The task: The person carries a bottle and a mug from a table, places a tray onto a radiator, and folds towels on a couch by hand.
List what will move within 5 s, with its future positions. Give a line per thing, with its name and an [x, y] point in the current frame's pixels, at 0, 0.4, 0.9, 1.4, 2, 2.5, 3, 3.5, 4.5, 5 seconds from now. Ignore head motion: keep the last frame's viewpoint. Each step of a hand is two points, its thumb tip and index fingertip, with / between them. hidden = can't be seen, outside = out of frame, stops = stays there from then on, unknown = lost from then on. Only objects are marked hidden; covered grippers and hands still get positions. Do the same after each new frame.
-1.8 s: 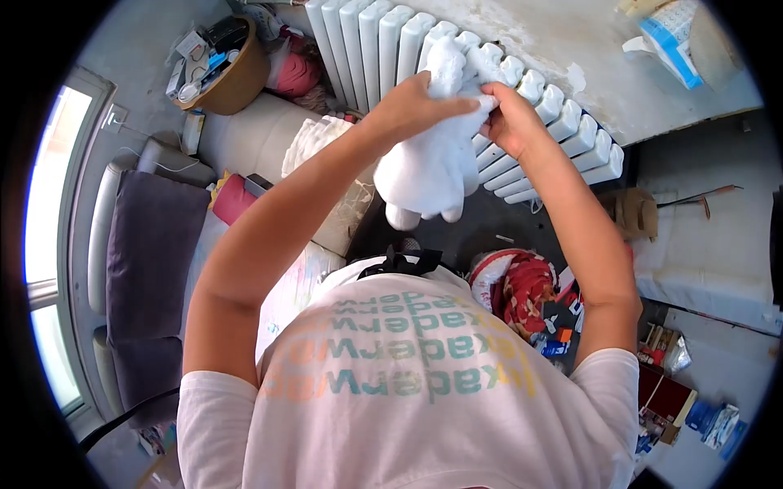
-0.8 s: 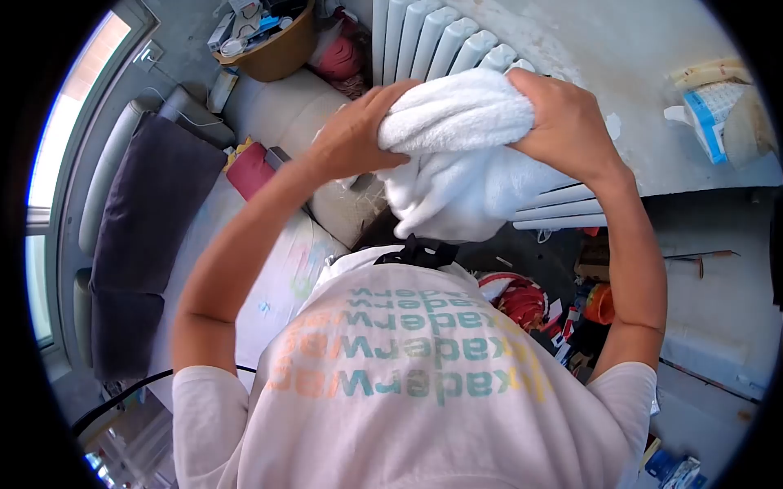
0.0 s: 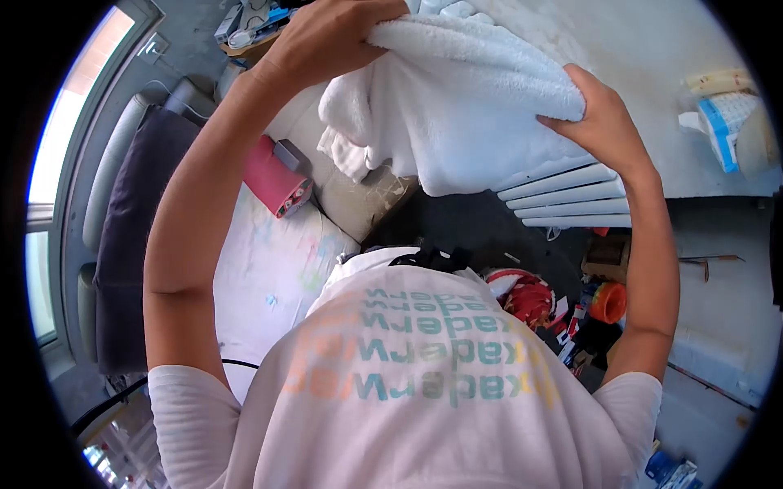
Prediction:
white terry towel with pink edge: [453, 104] [391, 76] [365, 150] [363, 150] [355, 150] [362, 114] [364, 127] [354, 134] [356, 129] [352, 117]
left hand: [378, 43]/[405, 15] [315, 48]/[325, 18] [335, 197]/[340, 188] [365, 204]/[352, 175] [341, 198]/[342, 182] [340, 109]/[341, 96] [316, 155]/[315, 157] [295, 143]/[293, 145] [340, 167]/[325, 176] [355, 125]/[347, 115]
right hand: [543, 120]/[555, 88] [462, 45]/[473, 20] [410, 174]/[407, 172] [403, 172]/[397, 159] [412, 172]/[398, 157] [383, 109]/[378, 94] [401, 120]/[413, 107] [406, 127]/[413, 134] [379, 92]/[379, 80] [353, 110]/[349, 101]

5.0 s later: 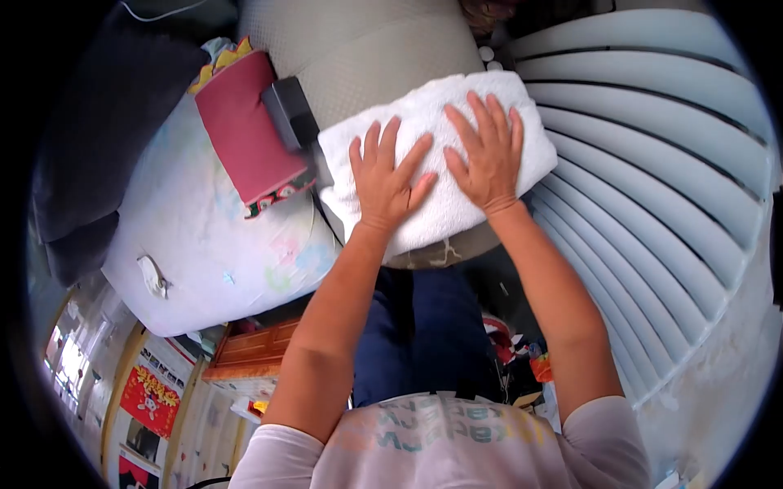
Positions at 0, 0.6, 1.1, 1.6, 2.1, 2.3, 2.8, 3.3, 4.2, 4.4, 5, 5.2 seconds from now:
white terry towel with pink edge: [438, 156] [439, 130] [437, 154] [443, 158] [451, 146] [502, 83] [508, 62] [483, 62] [509, 7] outside outside outside
white quilted towel: hidden hidden hidden hidden [408, 68] [386, 82] [429, 120] [424, 143] [507, 101] [507, 91] [399, 33] [404, 45]
left hand: [434, 172]/[429, 138] [430, 161]/[429, 139] [429, 168]/[426, 131] [414, 163]/[393, 102] [418, 216]/[382, 153] [435, 200]/[412, 154] [456, 214]/[478, 185] [427, 119]/[396, 99] [519, 90]/[480, 71] [516, 81]/[464, 62] [364, 7]/[322, 11] [367, 21]/[319, 24]
right hand: [449, 146]/[452, 110] [458, 132]/[447, 104] [467, 140]/[465, 106] [465, 212]/[469, 199] [466, 181]/[446, 164] [461, 152]/[446, 140] [483, 155]/[502, 154] [483, 148]/[492, 136] [553, 81]/[563, 71] [559, 58]/[571, 39] outside outside

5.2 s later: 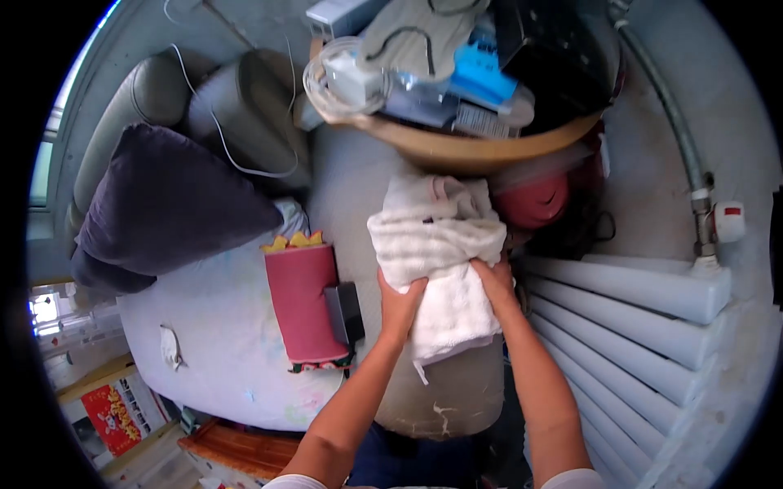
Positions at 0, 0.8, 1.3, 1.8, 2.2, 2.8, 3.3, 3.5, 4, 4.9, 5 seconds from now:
white terry towel with pink edge: [438, 196] [422, 187] [422, 184] stops
white quilted towel: [443, 281] [438, 263] [435, 285] [442, 279] stops
dark gray rectangular box: [345, 313] [345, 313] [345, 313] [341, 307] [339, 316] [389, 264] outside hidden hidden hidden hidden
left hand: [421, 282]/[385, 261] [452, 242]/[442, 216] [420, 287]/[416, 263] [318, 344]/[285, 326] [319, 346]/[286, 326] [318, 346]/[286, 324] [315, 343]/[285, 321] [314, 349]/[283, 323] [307, 353]/[285, 332] [266, 391]/[260, 382] [248, 387]/[241, 377]
right hand: [470, 259]/[488, 237] [443, 269]/[457, 241] [448, 271]/[458, 247] [337, 327]/[358, 326] [334, 336]/[364, 329] [398, 369]/[471, 296] [457, 14]/outside [434, 32]/outside [298, 337]/[288, 321] [270, 321]/[262, 309] [269, 322]/[262, 309]

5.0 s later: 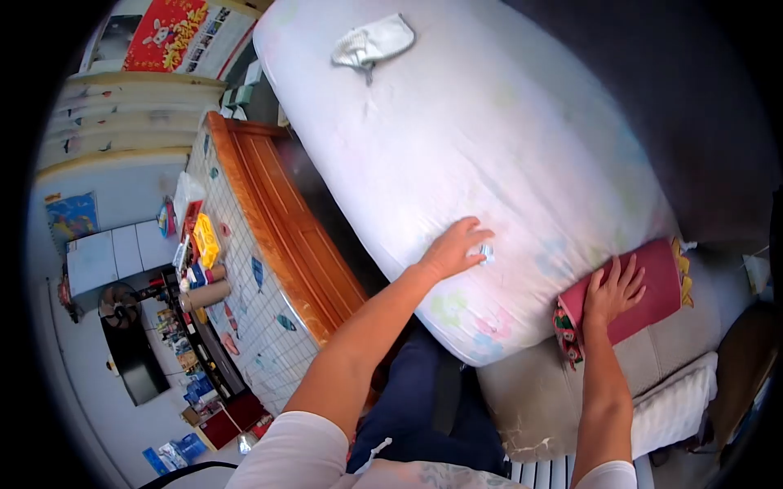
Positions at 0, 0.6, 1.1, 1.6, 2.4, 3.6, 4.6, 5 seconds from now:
small white cloth with gray trim: [373, 43] [378, 39] [462, 153] [496, 482] hidden [664, 410] stops
left hand: [480, 254]/[489, 235] [385, 79]/[376, 64] [427, 209]/[427, 192] outside/[508, 488] unknown
right hand: [606, 271]/[619, 257] [610, 266]/[621, 253] [600, 275]/[625, 258] [540, 472]/[553, 468] unknown

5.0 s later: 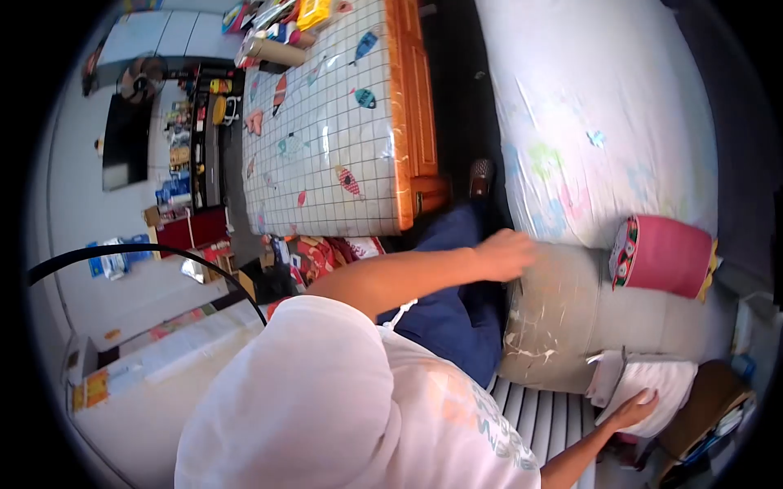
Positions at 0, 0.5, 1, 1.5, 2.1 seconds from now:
left hand: [515, 273]/[532, 262] [358, 178]/[358, 173] [325, 180]/[321, 176] [309, 188]/[302, 185] [320, 259]/[316, 264]
right hand: [649, 390]/[658, 393] [551, 317]/[553, 308] [598, 227]/[599, 224] [573, 148]/[574, 144] [464, 34]/[468, 37]

